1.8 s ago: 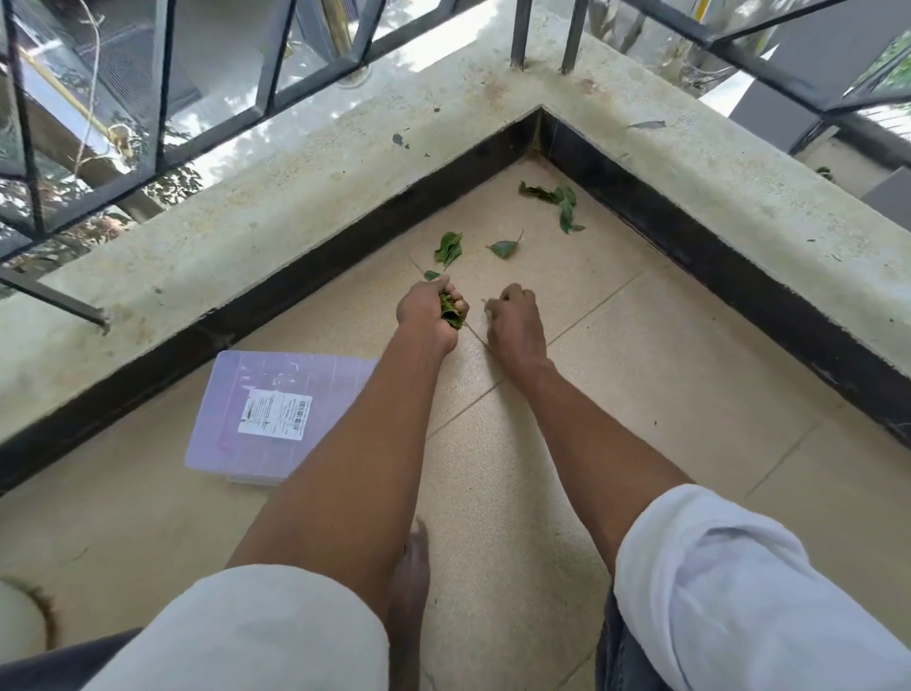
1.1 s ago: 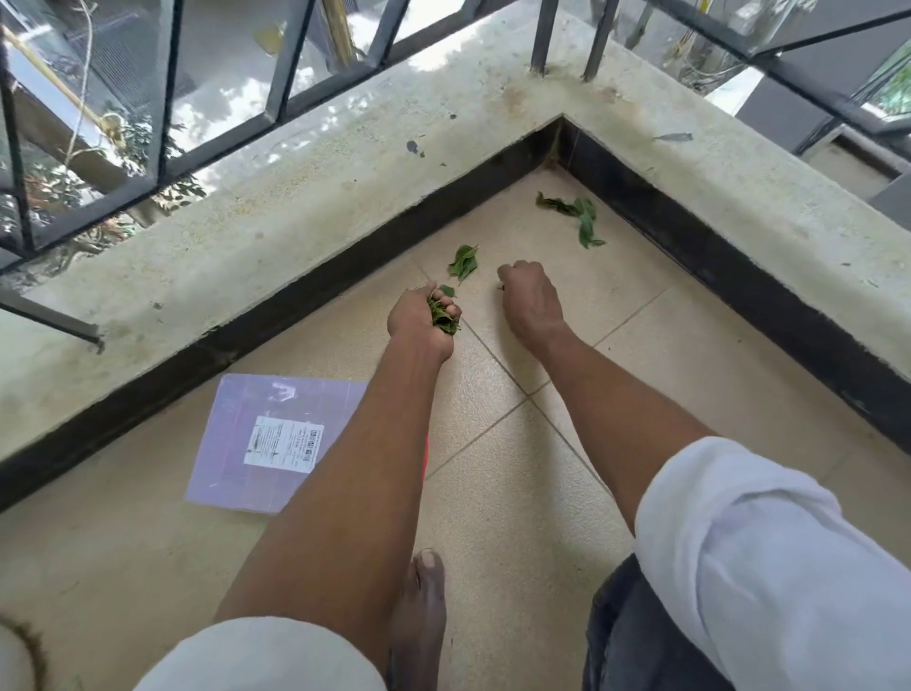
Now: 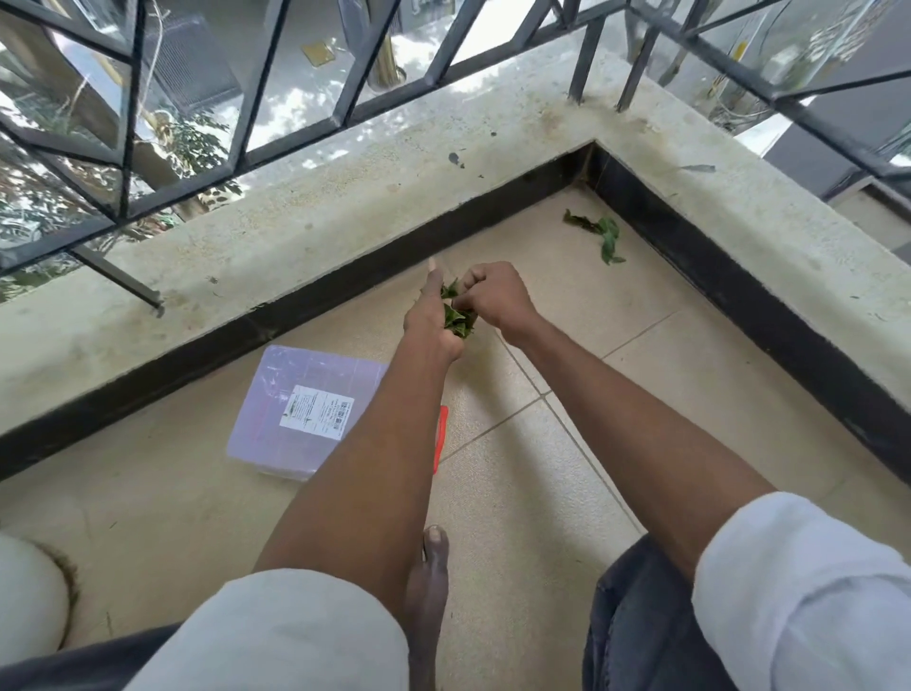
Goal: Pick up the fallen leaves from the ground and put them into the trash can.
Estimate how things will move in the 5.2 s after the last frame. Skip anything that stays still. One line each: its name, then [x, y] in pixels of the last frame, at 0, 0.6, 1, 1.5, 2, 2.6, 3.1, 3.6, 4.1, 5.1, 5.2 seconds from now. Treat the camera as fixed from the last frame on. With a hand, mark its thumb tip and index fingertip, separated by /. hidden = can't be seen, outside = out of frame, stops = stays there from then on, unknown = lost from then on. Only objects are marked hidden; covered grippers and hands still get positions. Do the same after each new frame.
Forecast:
first bunch of green leaves: [457, 316] [441, 305] [488, 280] [527, 264] [524, 270] [516, 267] [519, 279] [671, 303] outside hidden hidden
sprig of green leaves: [602, 231] [602, 231] [602, 231] [579, 240] [584, 221] [566, 234] [540, 284] hidden hidden hidden hidden
left hand: [449, 260]/[459, 286] [446, 278]/[439, 282] [496, 252]/[485, 260] [537, 235]/[527, 244] [535, 244]/[525, 250] [525, 240]/[516, 246] [526, 252]/[523, 258] [697, 268]/[682, 265] outside unknown
right hand: [454, 311]/[458, 301] [484, 297]/[480, 302] [572, 259]/[562, 253] [615, 255]/[596, 238] [611, 212]/[610, 206] [600, 222]/[592, 227] [569, 286]/[553, 285] [672, 311]/[678, 300] outside unknown

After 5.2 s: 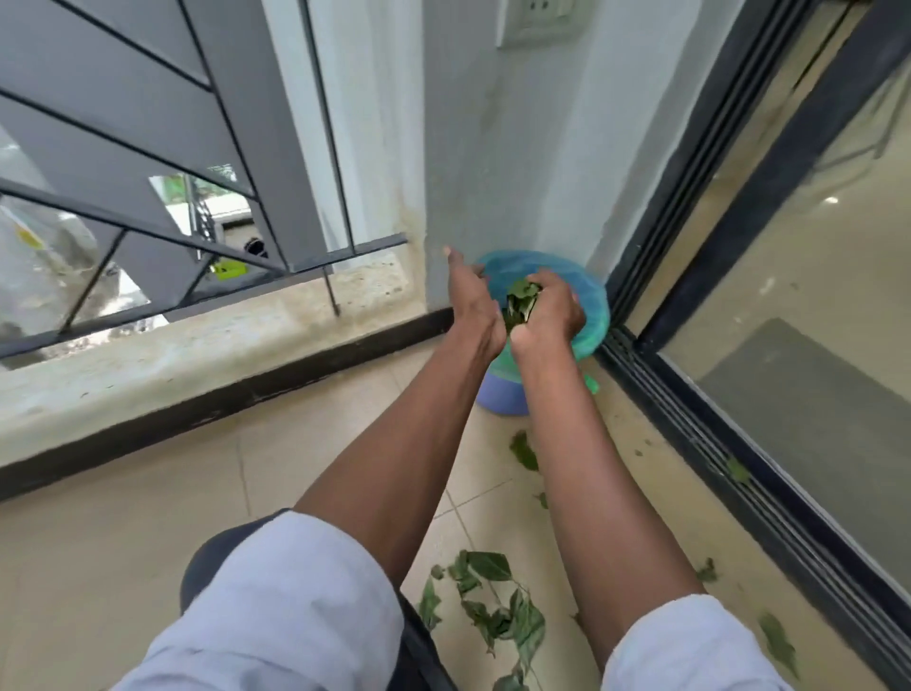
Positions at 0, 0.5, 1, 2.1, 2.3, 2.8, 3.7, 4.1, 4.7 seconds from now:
first bunch of green leaves: [520, 302] [527, 310] [533, 317] stops
left hand: [462, 240]/[496, 261] [422, 246]/[446, 273] [282, 318]/[290, 322] [405, 459]/[416, 471] [435, 485]/[444, 502] [453, 488]/[466, 511] [447, 474]/[459, 481] [474, 488]/[471, 514] [467, 498]/[471, 513]
right hand: [526, 286]/[534, 279] [481, 273]/[507, 285] [317, 315]/[315, 320] [421, 529]/[414, 524] [438, 504]/[455, 497] [495, 590]/[496, 575] [483, 578]/[486, 551] [459, 519]/[462, 510] [478, 595]/[473, 584]

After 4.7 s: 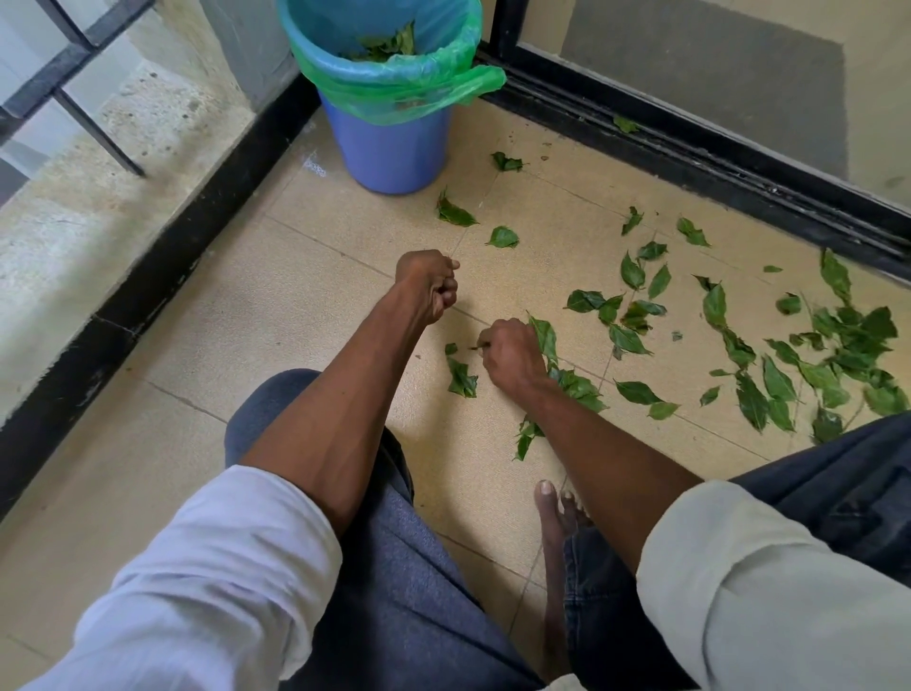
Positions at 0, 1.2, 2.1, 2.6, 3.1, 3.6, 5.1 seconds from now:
second bunch of green leaves: [438, 286] [476, 304] [589, 297] [573, 333] [523, 362] [531, 385] [521, 365]
large veined green leaf: [542, 338] hidden hidden [591, 300] [541, 335] stops
bent green leaf: [530, 430] [530, 430] [530, 430] [530, 430] [530, 430] [563, 363] hidden
left hand: [443, 265]/[458, 271] [496, 257]/[504, 285] [587, 281]/[599, 287] [571, 322]/[591, 327] [498, 363]/[517, 355] [530, 374]/[549, 374] [507, 361]/[526, 355]
right hand: [495, 339]/[485, 337] [494, 291]/[498, 274] [577, 393]/[580, 382] [588, 334]/[588, 322] [564, 390]/[556, 369] [576, 381]/[577, 375] [572, 385]/[565, 372]

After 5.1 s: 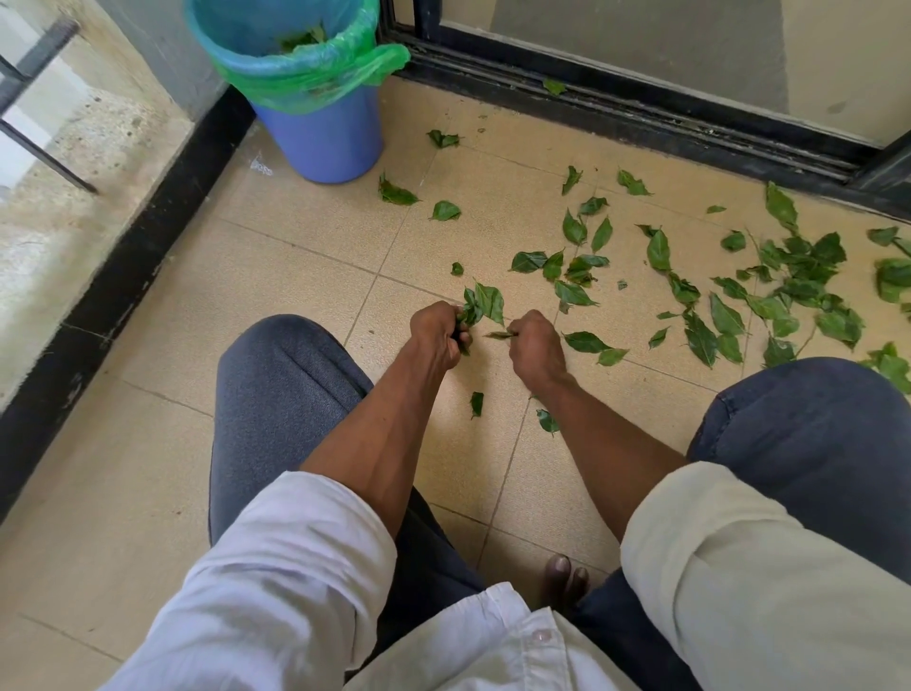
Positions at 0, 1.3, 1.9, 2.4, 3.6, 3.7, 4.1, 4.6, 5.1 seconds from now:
second bunch of green leaves: [463, 326] [454, 315] [421, 317] [436, 301] [482, 336] [495, 338] [520, 350] [533, 357] [527, 349]
small dark leaf piece: [477, 403] [477, 403] [477, 403] [477, 403] [509, 337] [510, 328] hidden hidden hidden
small oval green leaf: [543, 390] [543, 390] [543, 390] [543, 390] [543, 390] [543, 390] [543, 390] [540, 355] hidden
left hand: [450, 324]/[464, 316] [448, 291]/[457, 290] [408, 307]/[411, 300] [431, 273]/[441, 280] [501, 290]/[490, 330] [520, 295]/[512, 335] [514, 343]/[525, 343] [550, 347]/[558, 353] [528, 340]/[537, 340]
right hand: [520, 342]/[514, 332] [457, 311]/[455, 303] [475, 344]/[465, 339] [449, 313]/[446, 300] [521, 343]/[532, 334] [524, 337]/[532, 327] [544, 370]/[545, 359] [558, 355]/[561, 350] [544, 426]/[543, 421]

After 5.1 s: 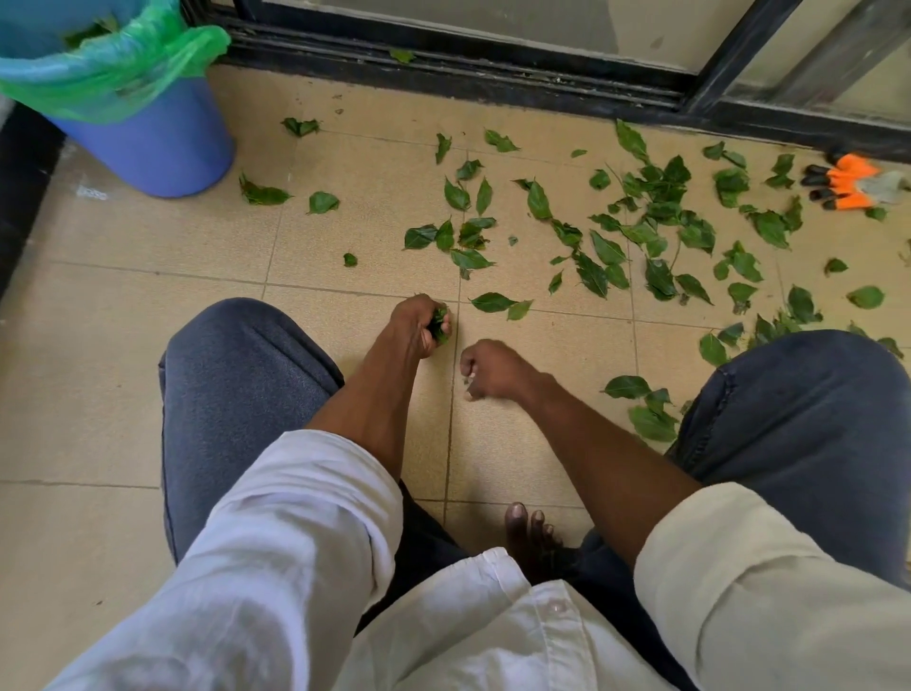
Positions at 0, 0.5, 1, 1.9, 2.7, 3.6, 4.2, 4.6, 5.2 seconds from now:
second bunch of green leaves: [438, 322] [448, 322] [457, 306] [455, 268] [417, 264] [415, 251] [410, 256] [412, 251] [370, 256]
small glossy green leaf: [468, 380] [457, 307] hidden hidden hidden hidden hidden hidden hidden
broad green leaf: [471, 259] [471, 259] [471, 259] hidden [466, 260] [456, 234] hidden hidden hidden
narrow green leaf: [444, 235] [444, 235] [444, 235] [444, 235] [444, 235] [445, 234] [446, 233] [418, 228] hidden
left hand: [438, 313]/[446, 311] [462, 292]/[468, 306] [461, 296]/[465, 291] [451, 239]/[469, 241] [410, 241]/[417, 240] [402, 231]/[409, 230] [399, 230]/[407, 234] [401, 223]/[414, 222] [357, 236]/[362, 237]
right hand: [473, 391]/[471, 387] [467, 313]/[469, 303] [536, 316]/[534, 311] [459, 261]/[460, 251] [484, 247]/[473, 232] [463, 243]/[458, 237] [461, 252]/[451, 252] [431, 228]/[422, 220] [434, 238]/[419, 230]

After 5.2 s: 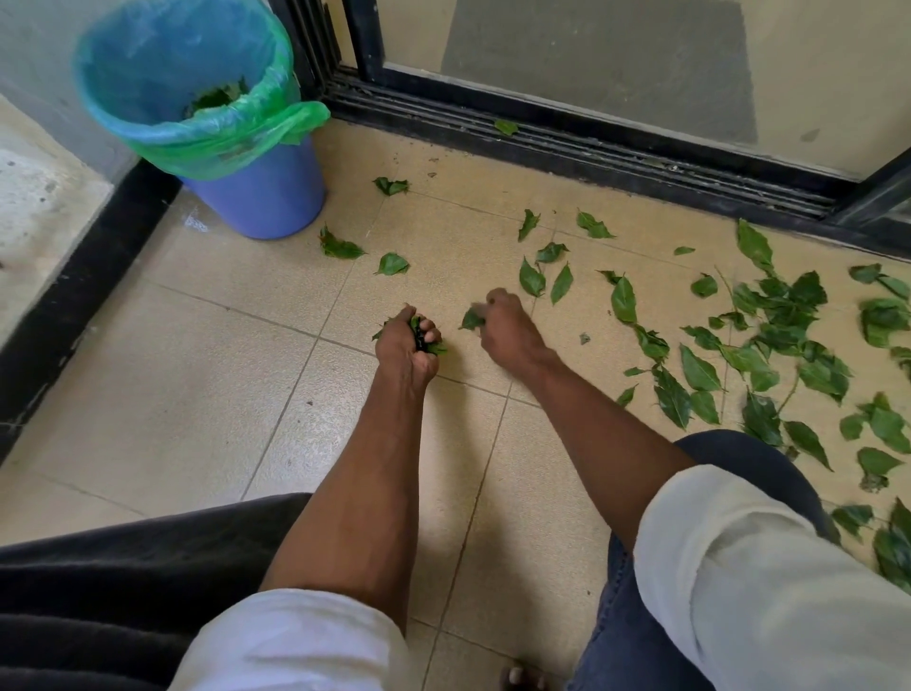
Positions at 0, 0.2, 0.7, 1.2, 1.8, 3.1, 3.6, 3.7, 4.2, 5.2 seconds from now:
second bunch of green leaves: [421, 335] [412, 341] [354, 346] [337, 322] [312, 297] [271, 290] [311, 274] [311, 269] [375, 282] [551, 323]
round green leaf: [393, 264] [393, 264] [393, 264] [393, 264] [378, 279] hidden hidden hidden hidden hidden
long curled green leaf: [339, 246] [339, 246] [339, 246] [339, 246] [339, 246] [319, 286] hidden hidden hidden hidden
crumpled dark green leaf: [390, 185] [390, 185] [390, 185] [390, 185] [390, 185] [390, 185] [381, 204] [382, 207] [422, 234] hidden
left hand: [413, 311]/[416, 316] [402, 316]/[407, 318] [350, 329]/[345, 323] [331, 300]/[328, 298] [303, 274]/[301, 272] [256, 269]/[251, 269] [301, 248]/[297, 248] [304, 245]/[300, 244] [368, 235]/[375, 250] [557, 312]/[568, 304]
right hand: [494, 324]/[482, 311] [483, 320]/[474, 319] [405, 310]/[397, 301] [413, 311]/[402, 302] [382, 266]/[370, 251] [336, 272]/[321, 281] [386, 182]/[383, 188] [396, 200]/[393, 208] [420, 247]/[422, 232] [580, 325]/[572, 312]

